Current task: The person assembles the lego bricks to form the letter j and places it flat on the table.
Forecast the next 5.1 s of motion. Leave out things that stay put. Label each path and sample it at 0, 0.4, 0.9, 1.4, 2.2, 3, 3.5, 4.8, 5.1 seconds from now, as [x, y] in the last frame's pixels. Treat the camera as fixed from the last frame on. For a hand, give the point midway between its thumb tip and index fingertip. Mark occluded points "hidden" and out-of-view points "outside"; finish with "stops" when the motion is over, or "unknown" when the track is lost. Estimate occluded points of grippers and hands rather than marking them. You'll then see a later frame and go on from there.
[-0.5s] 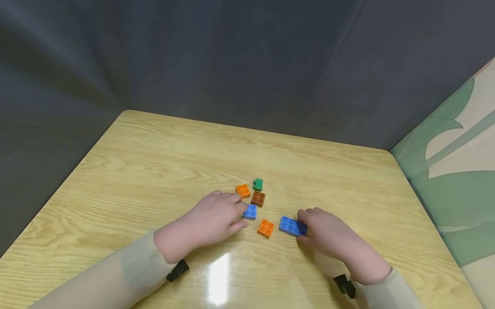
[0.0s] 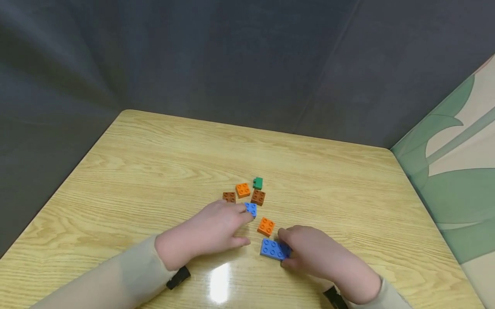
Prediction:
long blue 2x4 lego brick: [275, 250] [251, 248] [243, 235] [242, 233] [240, 233] stops
orange 2x2 lego brick: [266, 227] [266, 227] [265, 226] [264, 226] [254, 226] [249, 228] stops
left hand: [255, 234] [250, 251] [242, 237] stops
right hand: [287, 257] [267, 255] [272, 224] [270, 229] [258, 231] [252, 232] stops

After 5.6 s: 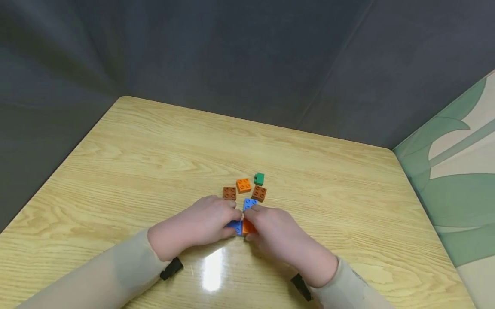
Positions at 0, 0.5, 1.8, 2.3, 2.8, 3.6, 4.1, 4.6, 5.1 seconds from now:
brown 2x2 lego brick: [229, 193] [232, 195] [230, 220] [230, 222] stops
left hand: [241, 229] [237, 198] [236, 224] stops
right hand: [253, 233] [253, 233] [255, 233] [254, 233] [255, 233] [255, 234] [254, 233] [262, 215] [257, 209]

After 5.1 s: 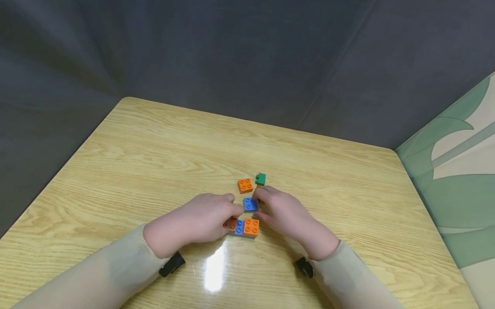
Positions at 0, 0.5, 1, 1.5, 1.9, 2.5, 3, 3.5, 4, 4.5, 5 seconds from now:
small blue 2x2 lego brick: [251, 205] [251, 207] [256, 205] [256, 216] [254, 221] stops
right hand: [259, 209] [256, 209] [260, 207] [260, 220] [260, 226] [259, 229] [258, 231] [258, 232] [259, 232] [267, 228] [274, 198]

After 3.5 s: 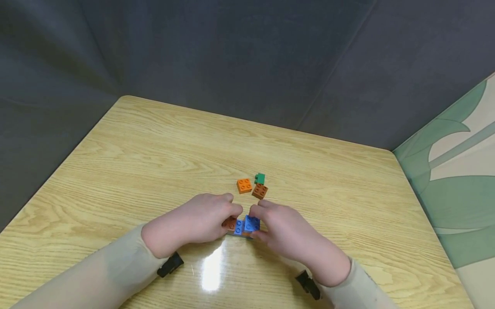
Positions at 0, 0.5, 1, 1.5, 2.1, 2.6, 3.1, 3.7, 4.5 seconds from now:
brown 2x2 lego brick: [260, 191] [260, 191] [260, 191] [260, 191] [261, 197] [261, 201] [263, 203] [256, 218] [254, 220]
right hand: [258, 232] [258, 232] [266, 228] [273, 198] [269, 199] [271, 204] [267, 206] [259, 222] [259, 228]

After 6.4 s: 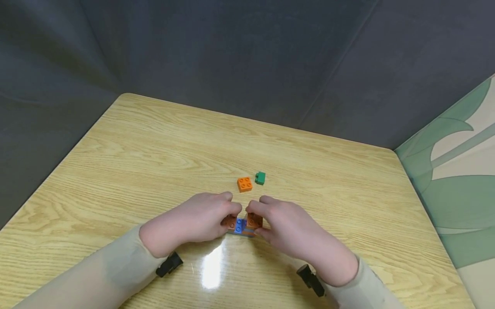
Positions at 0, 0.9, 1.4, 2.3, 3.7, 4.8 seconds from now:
orange 2x2 lego brick: [244, 185] [244, 185] [244, 185] [245, 184] [254, 192] [257, 207]
right hand: [259, 229] [260, 229] [260, 230] [258, 196] [257, 195] [260, 209]

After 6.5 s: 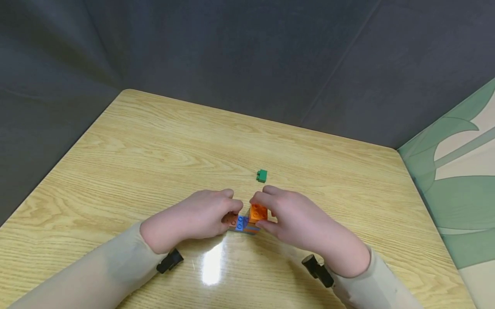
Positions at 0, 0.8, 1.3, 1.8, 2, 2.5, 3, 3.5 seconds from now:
right hand: [261, 219] [262, 219] [260, 220] [260, 220] [260, 220] [259, 218] [259, 218] [264, 206]

